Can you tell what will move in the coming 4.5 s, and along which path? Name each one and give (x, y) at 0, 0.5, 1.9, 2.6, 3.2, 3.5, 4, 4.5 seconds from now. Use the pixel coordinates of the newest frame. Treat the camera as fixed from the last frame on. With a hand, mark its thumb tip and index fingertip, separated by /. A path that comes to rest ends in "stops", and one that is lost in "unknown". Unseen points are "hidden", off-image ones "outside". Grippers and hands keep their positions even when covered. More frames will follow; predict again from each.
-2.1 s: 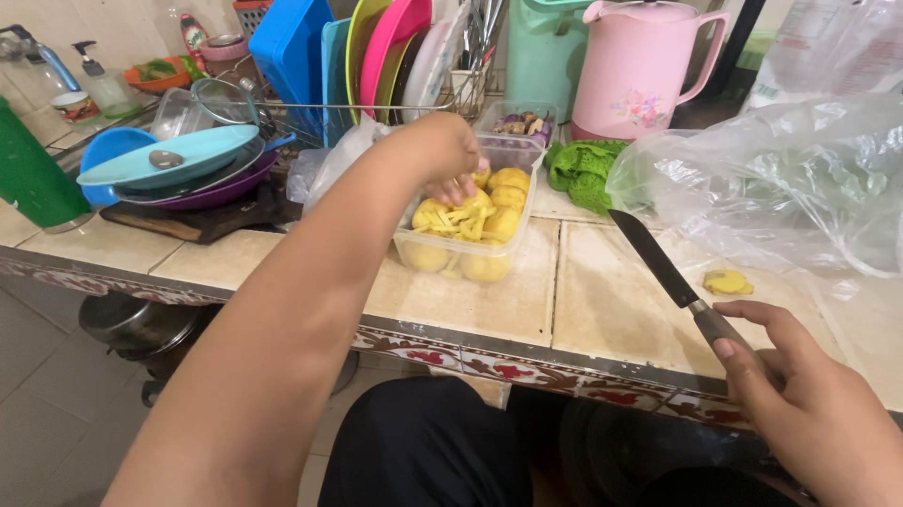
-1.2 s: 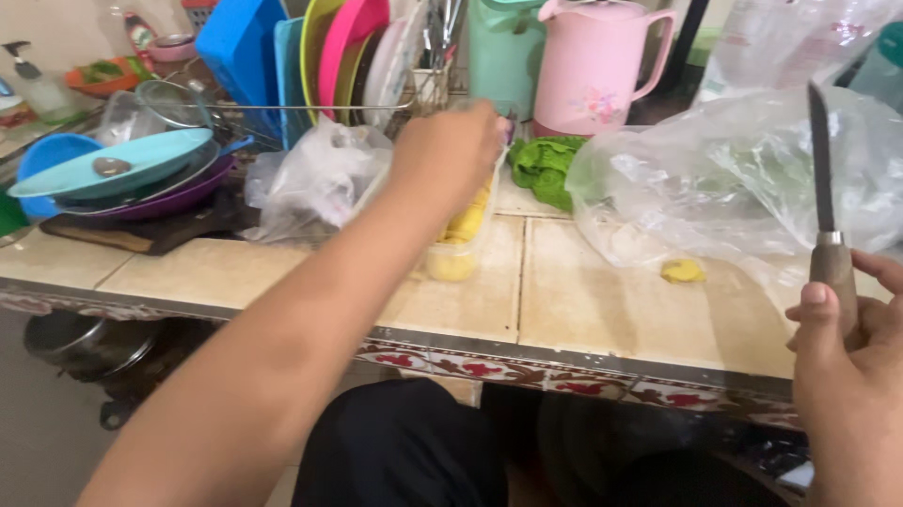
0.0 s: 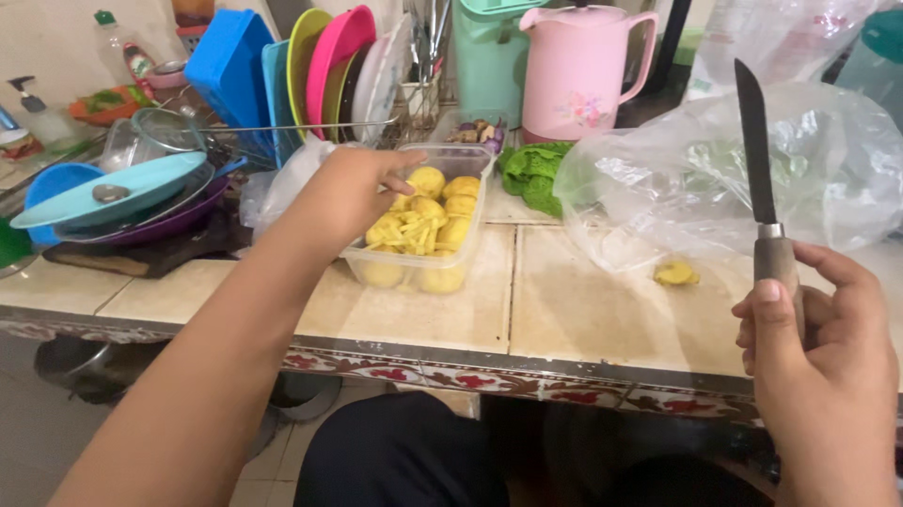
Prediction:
knife with dark blade and wooden handle: (766, 214) (864, 204) (630, 244) (611, 293) (607, 335) (607, 332) (592, 325) (589, 319)
yellow potato slice: (674, 270) (674, 270) (547, 278) (542, 295) stops
left hand: (390, 198)/(425, 155) (603, 264)/(624, 235) (544, 280)/(556, 261) (538, 309)/(543, 283) (543, 307)/(532, 305) (547, 307)/(534, 306) stops
right hand: (763, 287)/(797, 259) (856, 286)/(872, 255) (647, 295)/(659, 266) (637, 343)/(652, 299) (636, 380)/(641, 346) (637, 379)/(640, 343) (616, 377)/(619, 345) (614, 358)/(620, 332)

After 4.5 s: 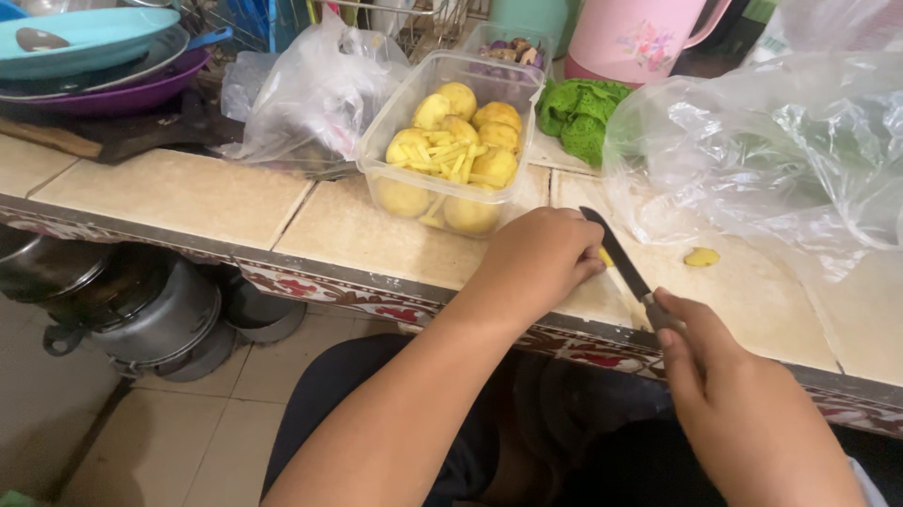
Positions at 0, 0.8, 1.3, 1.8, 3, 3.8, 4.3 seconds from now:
knife with dark blade and wooden handle: (641, 290) (632, 272) (637, 287) (625, 275) (619, 267) (625, 279) (628, 275)
yellow potato slice: (604, 255) (604, 259) (602, 259) (605, 241) (611, 245) (605, 242) (610, 236)
left hand: (601, 268)/(584, 263) (593, 269)/(582, 262) (593, 263)/(585, 260) (591, 261)/(581, 260) (594, 269)/(583, 270) (579, 270)/(576, 272) (584, 267)/(585, 264)
right hand: (668, 339)/(671, 310) (650, 307)/(653, 280) (669, 334)/(671, 308) (637, 315)/(644, 287) (630, 309)/(638, 279) (652, 321)/(650, 294) (655, 320)/(655, 287)

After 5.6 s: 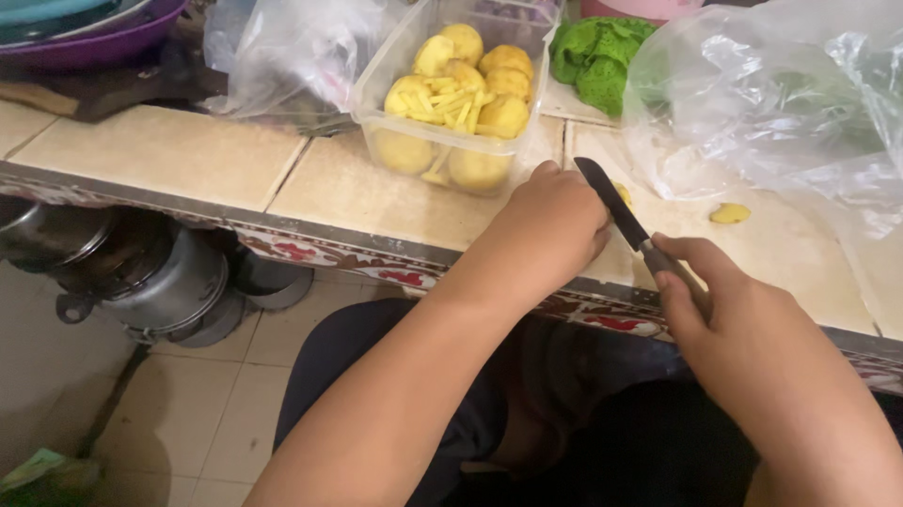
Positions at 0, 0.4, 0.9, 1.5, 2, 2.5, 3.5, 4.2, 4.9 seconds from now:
knife with dark blade and wooden handle: (638, 237) (682, 197) (764, 193) (747, 201) (738, 208) (731, 211) (734, 215) (728, 216) (740, 214)
yellow potato slice: (621, 194) (625, 207) hidden hidden hidden hidden (585, 261) hidden hidden
left hand: (599, 238)/(602, 234) (611, 222)/(609, 210) (645, 295)/(653, 242) (558, 300)/(607, 280) (582, 277)/(597, 256) (582, 248)/(586, 254) (609, 313)/(597, 216) (583, 265)/(595, 257) (470, 46)/(471, 40)
right hand: (669, 284)/(669, 253) (712, 252)/(713, 210) (800, 264)/(787, 216) (782, 268)/(772, 223) (772, 278)/(766, 226) (764, 278)/(760, 225) (772, 282)/(765, 231) (765, 286)/(759, 234) (779, 286)/(765, 232)

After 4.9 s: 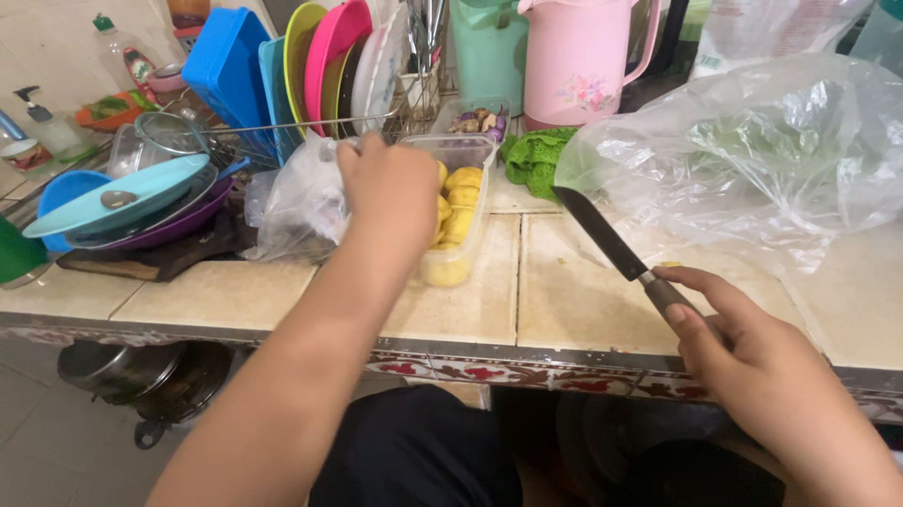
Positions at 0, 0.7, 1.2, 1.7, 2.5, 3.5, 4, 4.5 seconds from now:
knife with dark blade and wooden handle: (638, 269) (691, 238) (685, 245) (685, 248) (675, 250) (675, 254) (652, 259) (652, 265)
left hand: (415, 188)/(417, 184) (548, 239)/(557, 239) (538, 256)/(540, 261) (548, 252)/(546, 255) (570, 247)/(562, 248) (570, 256)/(562, 238) (437, 185)/(430, 147) (402, 193)/(399, 168)
right hand: (676, 320)/(665, 279) (727, 296)/(715, 256) (717, 298)/(704, 262) (719, 303)/(709, 266) (708, 309)/(698, 266) (711, 310)/(695, 269) (691, 312)/(676, 273) (691, 316)/(677, 279)

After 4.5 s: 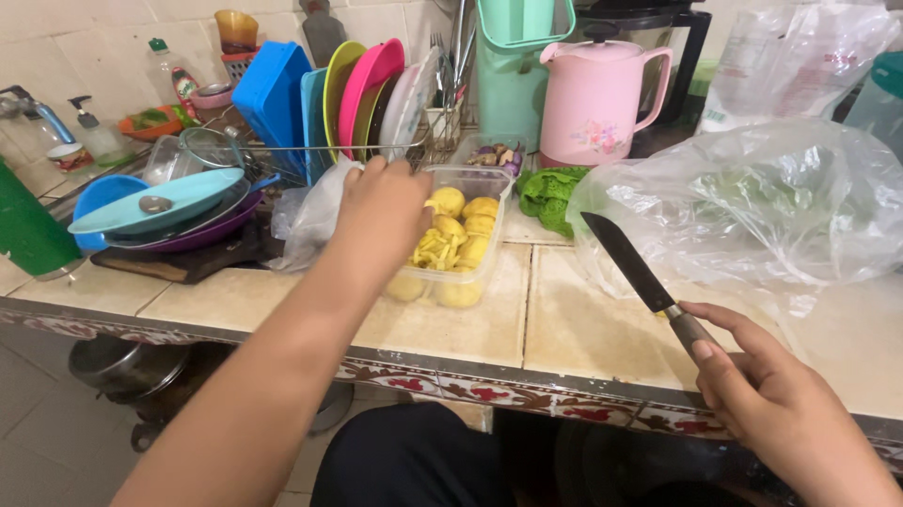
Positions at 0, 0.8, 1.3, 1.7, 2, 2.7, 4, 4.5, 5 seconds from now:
knife with dark blade and wooden handle: (663, 303) (707, 267) (723, 268) (736, 269) (755, 262) (720, 287) (605, 306) (615, 300) (615, 313)
yellow potato slice: (668, 306) (668, 306) (668, 306) (668, 306) (668, 306) (668, 306) (668, 306) (668, 306) (608, 305)
left hand: (429, 216)/(428, 193) (640, 444)/(639, 442) outside (678, 424)/(675, 417) (664, 343)/(666, 330) (619, 290)/(625, 278) (550, 283)/(559, 240) (473, 218)/(468, 206) (564, 316)/(560, 314)
right hand: (699, 355)/(686, 318) (733, 314)/(731, 290) unknown

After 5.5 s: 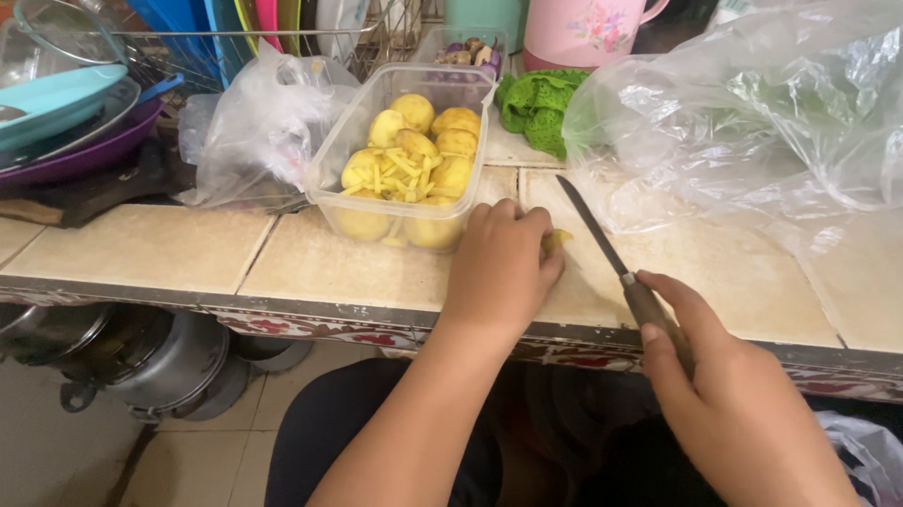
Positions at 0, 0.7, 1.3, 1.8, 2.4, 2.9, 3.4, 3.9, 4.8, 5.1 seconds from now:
knife with dark blade and wooden handle: (622, 270) (611, 286) (611, 288) (596, 266) (606, 276) (594, 271) (600, 275) (585, 258) (587, 266) (588, 254)
yellow potato slice: (555, 239) (567, 249) (571, 252) (569, 253) (569, 251) (569, 257) (567, 256) (559, 249) hidden hidden
left hand: (557, 255)/(547, 240) (561, 256)/(557, 248) (568, 263)/(557, 253) (569, 265)/(556, 255) (567, 264)/(555, 256) (568, 263)/(559, 259) (563, 264)/(555, 267) (566, 276)/(557, 273) (564, 275)/(554, 274) (568, 274)/(563, 269)
right hand: (650, 342)/(660, 288) (644, 353)/(642, 299) (638, 355)/(640, 310) (625, 308)/(620, 273) (637, 328)/(638, 297) (622, 311)/(618, 274) (634, 324)/(631, 287) (601, 295)/(603, 255) (617, 309)/(613, 273) (608, 290)/(610, 257)

